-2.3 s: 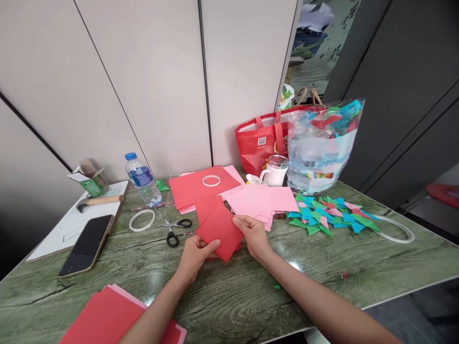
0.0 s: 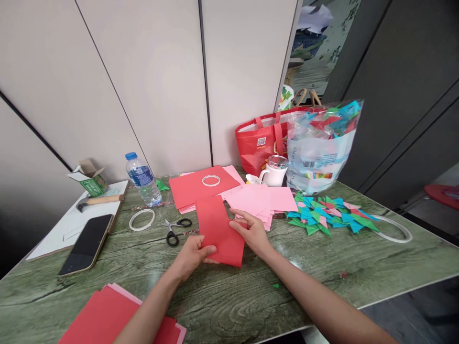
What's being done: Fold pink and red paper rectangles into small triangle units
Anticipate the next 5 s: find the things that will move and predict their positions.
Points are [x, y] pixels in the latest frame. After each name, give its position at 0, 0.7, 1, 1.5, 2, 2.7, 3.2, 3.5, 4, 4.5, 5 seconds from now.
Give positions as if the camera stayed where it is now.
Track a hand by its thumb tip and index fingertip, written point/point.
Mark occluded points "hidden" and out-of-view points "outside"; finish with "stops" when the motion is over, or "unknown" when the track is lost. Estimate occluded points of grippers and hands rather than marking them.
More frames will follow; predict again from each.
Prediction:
red paper sheet: [222, 241] [217, 224] [216, 223] [214, 222] [210, 219] [208, 218] [216, 222] [217, 218] [235, 203] [243, 210] [243, 210]
red paper sheet: [210, 206] [210, 206] [210, 206] [210, 206] [210, 206] [210, 206] [210, 206] [210, 206] [210, 206] [216, 226] [212, 221]
left hand: [220, 248]/[224, 243] [214, 238]/[214, 237] [212, 236]/[213, 231] [215, 239]/[214, 232] [210, 236]/[209, 228] [207, 233]/[206, 220] [214, 238]/[212, 229] [213, 237]/[209, 228] [212, 241]/[210, 226] [220, 252]/[218, 230] [188, 221]/[189, 216]
right hand: [231, 223]/[229, 211] [221, 242]/[222, 228] [222, 243]/[221, 224] [223, 241]/[222, 223] [225, 235]/[228, 225] [228, 229]/[229, 220] [226, 231]/[224, 226] [231, 226]/[228, 221] [249, 213]/[243, 206] [228, 227]/[224, 219] [230, 225]/[223, 220]

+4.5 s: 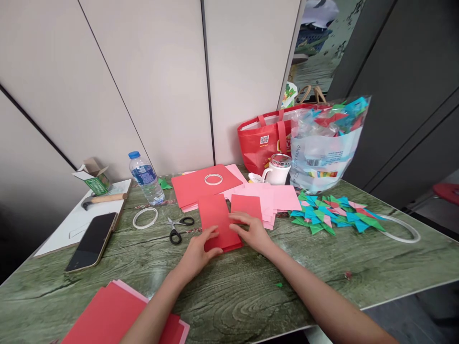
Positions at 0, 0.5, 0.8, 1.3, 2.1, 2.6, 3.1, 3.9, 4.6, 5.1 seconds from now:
red paper sheet: [219, 224] [216, 219] [207, 233] [221, 242] [222, 243] [223, 242] [223, 241] [224, 247] [223, 231] [224, 231]
left hand: [222, 251]/[221, 228] [191, 219]/[192, 214] [190, 215]/[198, 213] [203, 222]/[214, 220] [214, 231]/[212, 223] [214, 230]/[211, 220] [213, 229]/[212, 221] [216, 234]/[217, 228] [223, 242]/[220, 231] [220, 238]/[218, 232]
right hand: [231, 225]/[227, 217] [232, 223]/[226, 219] [229, 240]/[221, 240] [229, 229]/[229, 228] [231, 230]/[228, 222] [233, 230]/[230, 221] [233, 230]/[230, 221] [228, 231]/[226, 230] [237, 219]/[235, 220] [238, 218]/[237, 218]

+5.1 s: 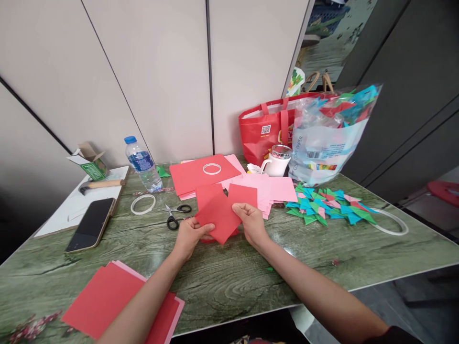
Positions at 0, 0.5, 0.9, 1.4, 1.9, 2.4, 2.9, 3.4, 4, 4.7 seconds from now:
red paper sheet: [219, 219] [220, 216] [222, 215] [222, 214] [219, 213] [219, 212] [217, 213] [222, 244] [226, 261] [219, 254]
left hand: [215, 226]/[213, 220] [210, 221]/[209, 223] [204, 216]/[211, 219] [211, 220]/[217, 229] [219, 226]/[225, 237] [225, 232]/[226, 247] [213, 222]/[215, 236] [215, 228]/[211, 243] [220, 240]/[205, 245] [210, 233]/[198, 239]
right hand: [234, 207]/[233, 207] [235, 205]/[233, 205] [236, 204]/[236, 204] [237, 204]/[236, 203] [236, 205]/[234, 206] [235, 205]/[234, 206] [234, 206]/[233, 207] [226, 225]/[222, 209] [221, 236]/[219, 238] [227, 219]/[226, 220]

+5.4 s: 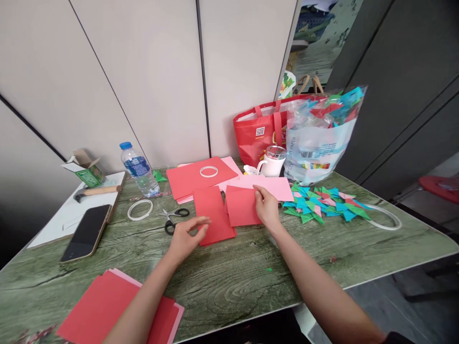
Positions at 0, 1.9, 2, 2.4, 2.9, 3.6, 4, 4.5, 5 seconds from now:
red paper sheet: [213, 214] [214, 228] [214, 227] [212, 227] [213, 228] [212, 228] [212, 229] [211, 228] [207, 229]
left hand: [207, 226]/[209, 222] [191, 211]/[199, 205] [201, 217]/[200, 204] [201, 218]/[199, 209] [202, 218]/[200, 210] [201, 217]/[199, 209] [200, 217]/[198, 208] [200, 217]/[199, 208] [198, 216]/[196, 211]
right hand: [258, 191]/[253, 186] [223, 219]/[225, 217] [224, 218]/[223, 211] [223, 219]/[218, 209] [225, 219]/[223, 208] [223, 219]/[220, 208] [223, 219]/[219, 210] [222, 218]/[219, 210] [218, 219]/[215, 210]

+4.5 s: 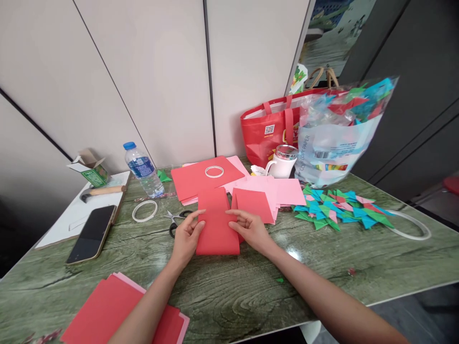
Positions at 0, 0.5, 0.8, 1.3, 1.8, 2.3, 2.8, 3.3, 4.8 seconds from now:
red paper sheet: [217, 233] [214, 233] [215, 233] [218, 237] [218, 239] [219, 245] [221, 223] [225, 224] [233, 231]
left hand: [206, 222]/[205, 211] [203, 220]/[201, 214] [204, 221]/[201, 213] [208, 224]/[206, 217] [210, 225]/[210, 218] [213, 229]/[214, 223] [223, 236]/[218, 223] [223, 234]/[222, 230] [229, 245]/[233, 226]
right hand: [229, 223]/[225, 214] [225, 224]/[221, 213] [225, 224]/[221, 214] [225, 224]/[223, 216] [225, 226]/[222, 219] [224, 227]/[223, 227] [234, 212]/[232, 212] [237, 209]/[236, 210] [240, 214]/[238, 205]

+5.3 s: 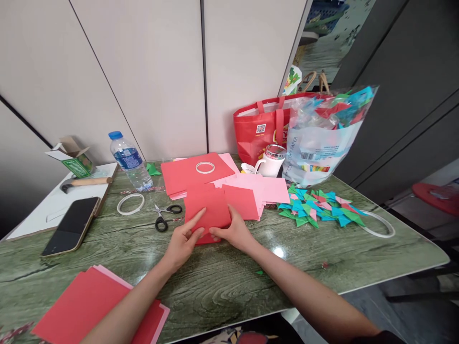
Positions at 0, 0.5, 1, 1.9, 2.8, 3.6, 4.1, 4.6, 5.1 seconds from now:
red paper sheet: [208, 210] [203, 209] [203, 209] [235, 197] stops
red paper sheet: [201, 189] [201, 189] [201, 189] [201, 189] [190, 211] [208, 225] [206, 231] [206, 235] [206, 235]
left hand: [207, 230]/[205, 210] [205, 230]/[201, 208] [204, 228]/[198, 206] [208, 255]/[210, 219] [182, 208]/[179, 203] [195, 220]/[193, 201] [204, 230]/[197, 212] [204, 230]/[202, 217] [201, 225]/[200, 216]
right hand: [211, 229]/[215, 208] [220, 221]/[221, 206] [228, 207]/[229, 205] [243, 201]/[240, 192] [216, 230]/[211, 233] [224, 215]/[223, 202] [220, 219]/[218, 210] [217, 223]/[214, 215] [218, 222]/[216, 215]

